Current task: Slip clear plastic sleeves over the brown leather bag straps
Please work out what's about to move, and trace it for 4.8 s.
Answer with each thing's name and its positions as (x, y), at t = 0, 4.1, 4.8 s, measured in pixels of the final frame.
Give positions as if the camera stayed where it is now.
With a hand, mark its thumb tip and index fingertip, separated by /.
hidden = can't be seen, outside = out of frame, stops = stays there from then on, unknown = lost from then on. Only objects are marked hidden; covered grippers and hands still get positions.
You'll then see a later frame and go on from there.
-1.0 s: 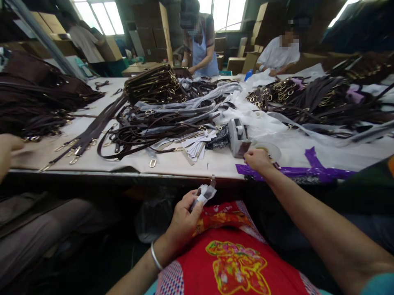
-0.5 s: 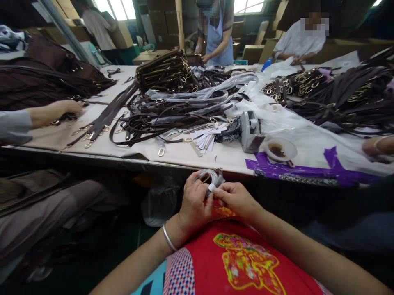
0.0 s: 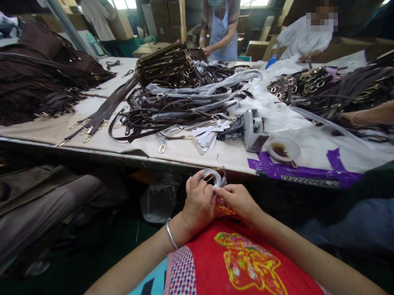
brown strap in clear sleeve: (212, 179) (201, 66) (201, 66)
brown strap in clear sleeve: hidden (230, 88) (231, 159)
left hand: (214, 195)/(214, 193) (227, 91)/(214, 102) unknown
right hand: (213, 188)/(221, 202) (238, 153)/(236, 158) (247, 107)/(248, 118)

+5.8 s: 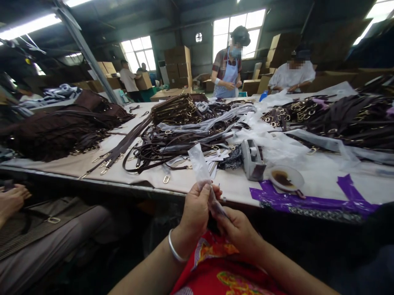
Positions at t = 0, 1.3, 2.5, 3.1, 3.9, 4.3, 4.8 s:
brown strap in clear sleeve: (212, 201) (227, 223) (225, 222) (217, 228) (195, 207) (200, 212) (212, 230)
left hand: (211, 183)/(210, 184) (232, 211)/(232, 225) (223, 223)/(221, 231) (223, 227)/(220, 215) (183, 184)/(185, 182) (200, 210)/(202, 200) (213, 246)/(212, 263)
right hand: (216, 212)/(222, 227) (232, 211)/(222, 203) (231, 211)/(221, 203) (224, 231)/(214, 208) (213, 234)/(218, 250) (223, 232)/(221, 247) (220, 213)/(223, 220)

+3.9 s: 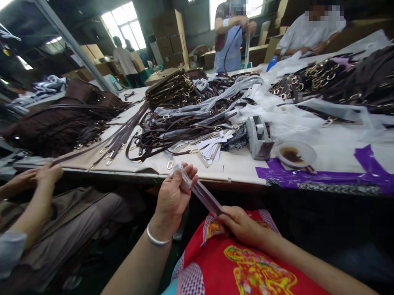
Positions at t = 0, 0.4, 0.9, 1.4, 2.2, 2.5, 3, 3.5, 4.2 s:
brown strap in clear sleeve: (198, 190) (203, 194) (217, 210) (196, 193) (211, 198) (193, 185) (215, 200) (197, 187) (197, 176)
left hand: (184, 168)/(186, 167) (204, 192)/(205, 183) (218, 226)/(218, 240) (175, 168)/(183, 170) (201, 196)/(211, 208) (166, 161)/(178, 164) (220, 212)/(215, 215) (184, 176)/(196, 185) (206, 182)/(204, 180)
right hand: (218, 214)/(224, 228) (228, 212)/(226, 225) (225, 194)/(228, 201) (211, 228)/(220, 242) (226, 200)/(218, 203) (215, 228)/(221, 240) (231, 192)/(234, 195) (216, 212)/(215, 214) (230, 216)/(227, 238)

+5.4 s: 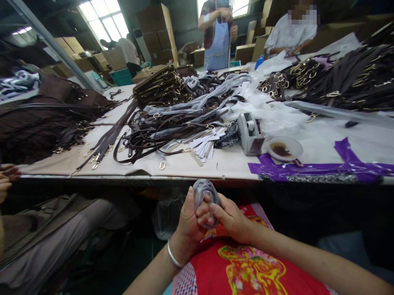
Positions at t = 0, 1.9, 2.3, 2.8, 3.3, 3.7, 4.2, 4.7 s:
brown strap in clear sleeve: (206, 199) (221, 227) (214, 217) (207, 229) (199, 209) (192, 205) (193, 196) (197, 189)
paper band strip: hidden (196, 158) (196, 158) (196, 158) (196, 160) (210, 159) (220, 167) (216, 197)
left hand: (192, 187)/(209, 199) (222, 233)/(223, 238) (209, 225)/(214, 229) (211, 234)/(218, 236) (196, 218)/(201, 224) (188, 213)/(195, 219) (191, 203)/(196, 208) (190, 188)/(193, 193)
right hand: (211, 204)/(206, 203) (225, 237)/(221, 222) (227, 217)/(217, 200) (213, 235)/(214, 229) (198, 167)/(200, 165) (216, 161)/(219, 166) (226, 167)/(227, 169) (225, 198)/(231, 205)

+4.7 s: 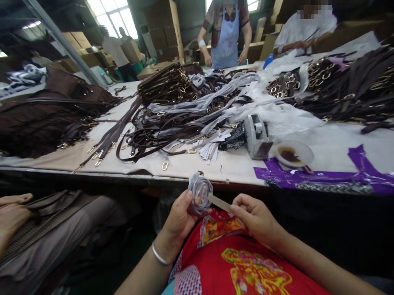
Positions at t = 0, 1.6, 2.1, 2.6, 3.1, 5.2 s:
brown strap in clear sleeve: (200, 193) (220, 239) (222, 238) (220, 233) (218, 234) (227, 213)
paper band strip: (220, 203) (223, 235) (224, 238) hidden hidden (223, 219)
left hand: (194, 192)/(196, 198) (229, 244)/(230, 247) (228, 240)/(231, 247) (225, 238)/(228, 244) (225, 236)/(226, 242) (226, 222)/(231, 214)
right hand: (230, 206)/(236, 213) (225, 231)/(222, 232) (223, 230)/(225, 236) (223, 231)/(226, 237) (224, 233)/(227, 236) (261, 146)/(264, 151)

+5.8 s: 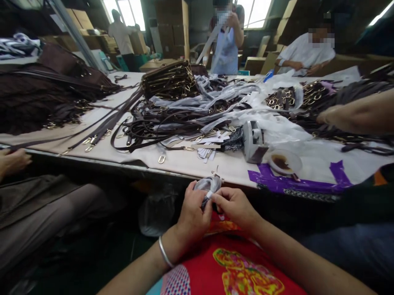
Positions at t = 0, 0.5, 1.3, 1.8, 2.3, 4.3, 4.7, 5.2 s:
brown strap in clear sleeve: (207, 188) (210, 187) (225, 188) (227, 136) (229, 93) hidden hidden hidden
brown strap in clear sleeve: hidden hidden hidden hidden hidden (243, 163) (254, 183) (255, 198)
paper band strip: (209, 196) (212, 195) (219, 194) hidden hidden hidden hidden hidden
left hand: (210, 201)/(213, 202) (211, 203)/(211, 202) (223, 195)/(230, 199) unknown
right hand: (211, 197)/(216, 208) (211, 196)/(218, 207) (220, 197)/(223, 206) unknown

